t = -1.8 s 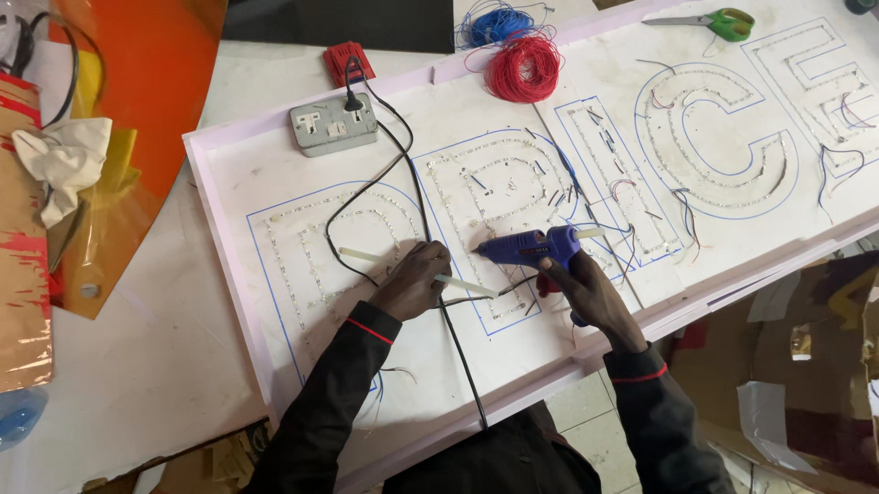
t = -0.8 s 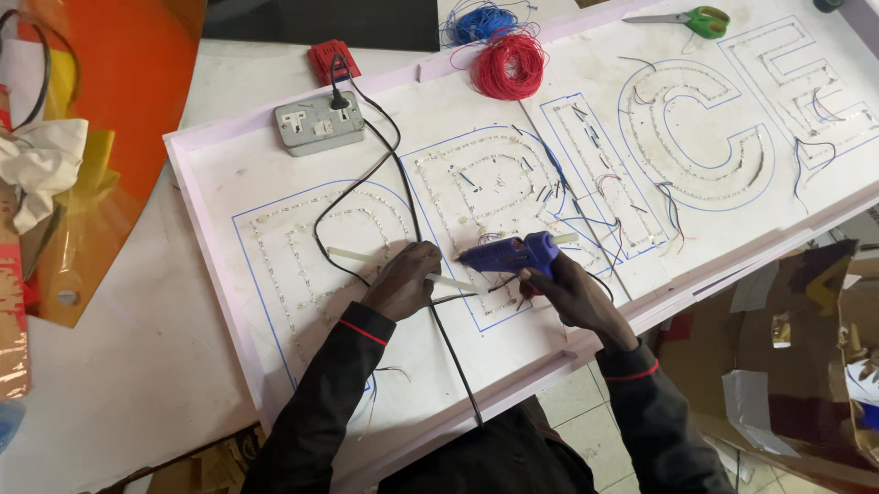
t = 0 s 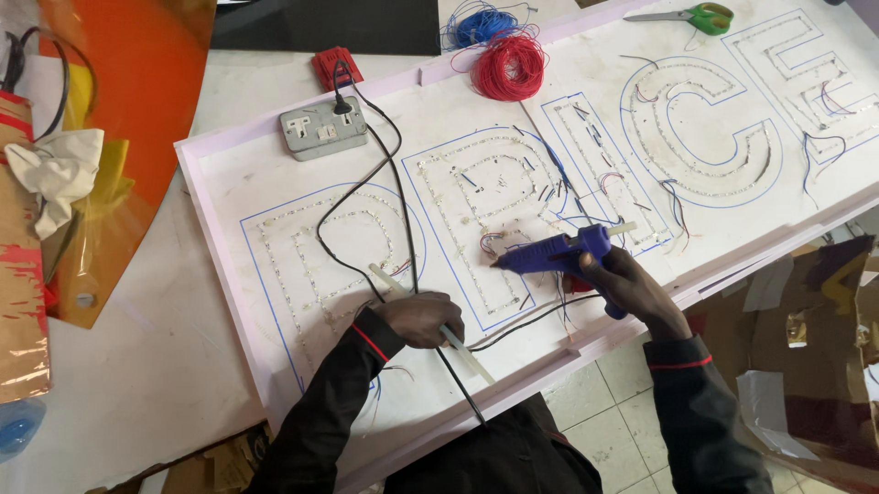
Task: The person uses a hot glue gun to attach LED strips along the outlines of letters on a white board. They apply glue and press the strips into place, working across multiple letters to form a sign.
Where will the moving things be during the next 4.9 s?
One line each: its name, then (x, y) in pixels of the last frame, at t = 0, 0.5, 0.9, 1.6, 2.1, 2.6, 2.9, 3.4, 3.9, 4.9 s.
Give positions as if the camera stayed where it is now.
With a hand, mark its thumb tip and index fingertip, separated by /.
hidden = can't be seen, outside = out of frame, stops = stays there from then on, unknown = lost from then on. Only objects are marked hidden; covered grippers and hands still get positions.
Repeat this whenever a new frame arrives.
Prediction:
blue hot glue gun: (560, 255) (550, 274) (545, 280) (570, 280) (572, 279) (571, 279) (583, 273) (578, 275) (615, 227) (620, 251)
long translucent glue stick: (431, 322) (435, 318) (435, 318) (436, 317) (436, 317) (436, 317) (436, 317) (439, 312) (447, 281) (474, 325)
left hand: (449, 337)/(459, 341) (451, 337)/(462, 334) (452, 337)/(461, 334) (454, 338)/(461, 334) (454, 337)/(462, 332) (452, 336)/(461, 333) (454, 336)/(460, 333) (459, 329)/(467, 328) (469, 288)/(481, 283) (497, 334)/(503, 330)
right hand: (579, 255)/(576, 274) (558, 294)/(556, 282) (551, 299)/(552, 291) (574, 300)/(584, 295) (579, 298)/(584, 289) (577, 298)/(583, 289) (585, 294)/(591, 283) (584, 294)/(589, 278) (601, 237)/(607, 243) (617, 267)/(618, 271)

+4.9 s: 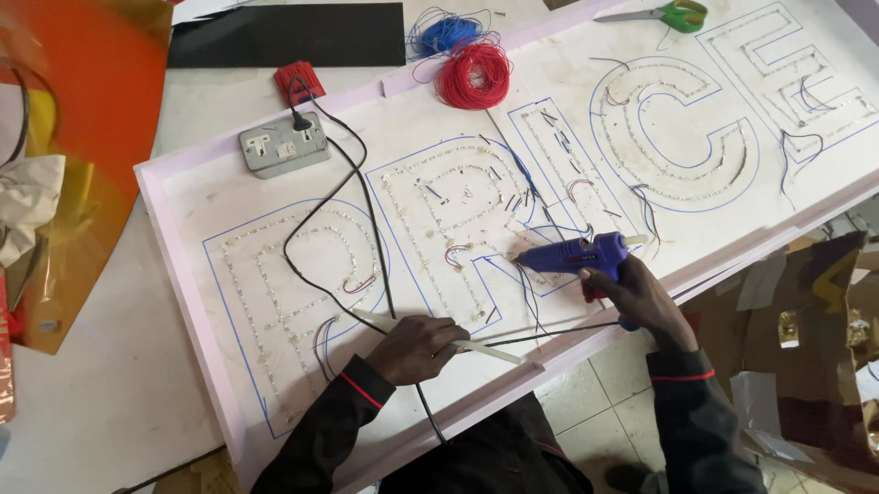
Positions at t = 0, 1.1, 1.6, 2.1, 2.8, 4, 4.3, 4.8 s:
blue hot glue gun: (584, 257) (579, 266) (583, 263) (577, 265) (572, 230) (576, 228) (573, 226) (572, 221)
long translucent glue stick: (437, 336) (427, 313) stops
left hand: (460, 345)/(466, 341) (451, 317)/(455, 309) stops
right hand: (580, 274)/(582, 277) (576, 294)/(583, 288) (577, 290)/(583, 283) (572, 290)/(578, 283) (558, 245)/(568, 252) (593, 214)/(572, 245) (588, 207)/(569, 246) (573, 215)/(566, 236)

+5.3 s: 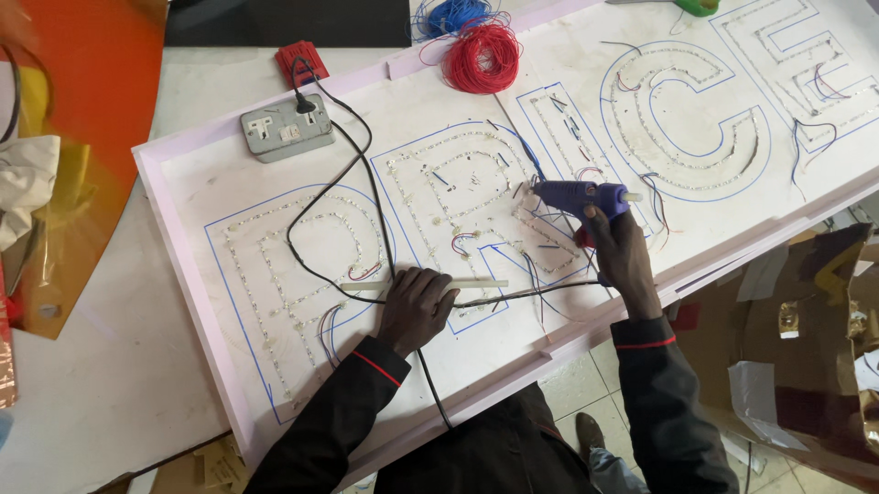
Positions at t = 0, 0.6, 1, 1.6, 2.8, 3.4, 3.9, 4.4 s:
blue hot glue gun: (588, 199) (597, 193) (594, 192) (585, 195) (609, 230) (622, 235) stops
long translucent glue stick: (424, 284) (426, 281) (429, 282) (428, 268) (430, 270) (433, 313) (426, 299) (458, 306)
left hand: (458, 292)/(452, 280) (449, 286)/(453, 276) (452, 288)/(457, 277) (450, 270)/(446, 259) (451, 271)/(447, 259) (454, 322)/(453, 305) (429, 303)/(433, 296) (465, 306)/(469, 301)
right hand: (584, 203)/(585, 221) (599, 195)/(590, 204) (591, 191)/(589, 211) (575, 195)/(582, 223) (615, 233)/(611, 245) (620, 244)/(622, 257) (623, 246)/(630, 267) (623, 244)/(637, 272)

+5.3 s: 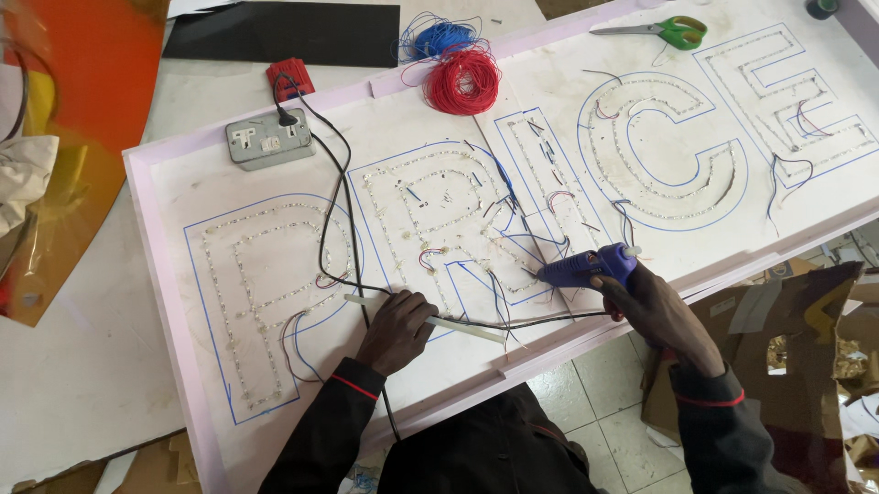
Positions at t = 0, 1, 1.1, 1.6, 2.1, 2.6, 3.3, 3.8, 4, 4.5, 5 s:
blue hot glue gun: (595, 268) (582, 277) (581, 276) (565, 281) (580, 273) (637, 234) (667, 206) (648, 220) (647, 225) stops
long translucent glue stick: (424, 318) (422, 319) (423, 318) (423, 315) (424, 316) (462, 299) (493, 268) (489, 268) (496, 290) (519, 280) (541, 283)
left hand: (428, 318)/(437, 315) (429, 317)/(437, 315) (428, 317)/(436, 316) (429, 315)/(437, 313) (429, 316)/(438, 312) (460, 298)/(462, 293) (493, 269)/(490, 261) (498, 274)/(489, 270) (509, 293)/(502, 288) (535, 287)/(531, 278) (563, 289)/(563, 266)
right hand: (596, 281)/(610, 305) (585, 289)/(597, 306) (583, 288)/(595, 305) (570, 292)/(585, 309) (583, 287)/(593, 298) (620, 266)/(623, 249) (668, 227)/(653, 219) (643, 243)/(644, 240) (647, 234)/(649, 242) (636, 229)/(648, 258) (640, 236)/(654, 261)

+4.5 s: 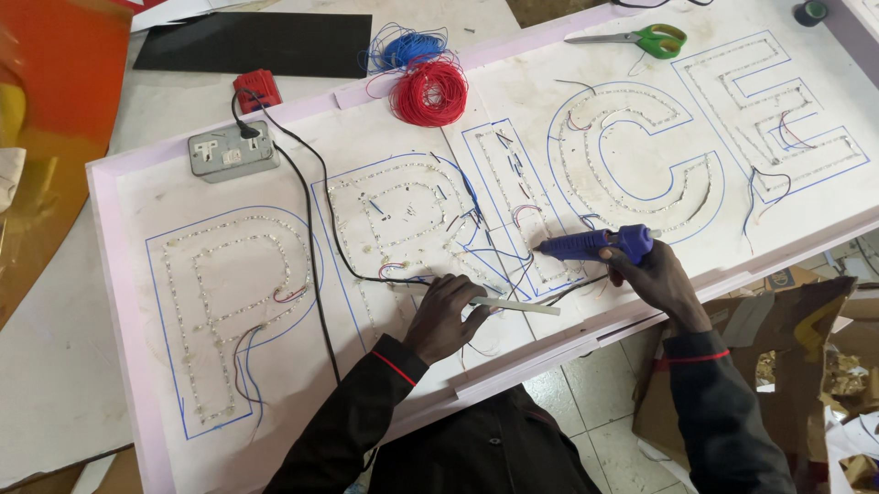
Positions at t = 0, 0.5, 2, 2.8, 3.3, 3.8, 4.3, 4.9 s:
blue hot glue gun: (604, 247) (604, 249) (599, 246) (602, 252) (599, 249) (604, 237) (587, 225) (584, 226)
long translucent glue stick: (477, 299) (502, 302) (526, 294) (512, 296) (513, 296) (518, 293) stops
left hand: (491, 307)/(488, 297) (524, 309)/(525, 285) (530, 292)/(531, 287) (525, 306)/(529, 286) (523, 304)/(526, 290) (527, 299)/(538, 281) stops
right hand: (598, 249)/(612, 277) (603, 255)/(618, 281) (602, 262)/(623, 271) (608, 266)/(620, 274) (611, 265)/(628, 272) (606, 253)/(607, 255) (587, 236)/(600, 252) (582, 239)/(602, 248)

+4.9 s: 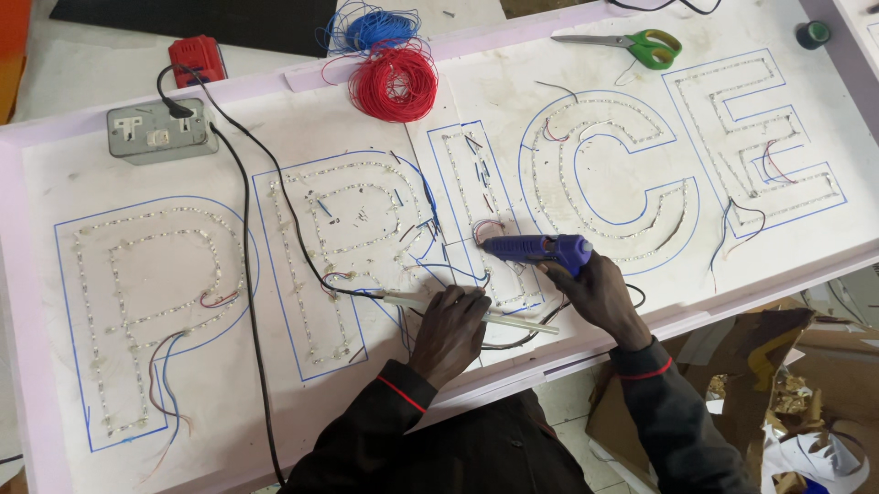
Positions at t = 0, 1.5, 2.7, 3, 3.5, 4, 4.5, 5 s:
blue hot glue gun: (544, 250) (569, 230) (566, 230) (580, 224) (516, 158) (493, 144) (494, 143) (497, 133)
long translucent glue stick: (470, 313) (471, 311) (470, 312) (469, 312) (457, 298) stops
left hand: (479, 319)/(491, 303) (480, 318)/(491, 302) (480, 318)/(489, 303) (479, 318)/(488, 303) (465, 301)/(475, 287) (472, 308)/(473, 297) stops
right hand: (540, 265)/(561, 275) (570, 244)/(581, 253) (567, 243)/(584, 247) (574, 245)/(596, 226) (516, 168)/(517, 166) (489, 154)/(508, 155) (492, 157)/(513, 149) (494, 147)/(513, 142)

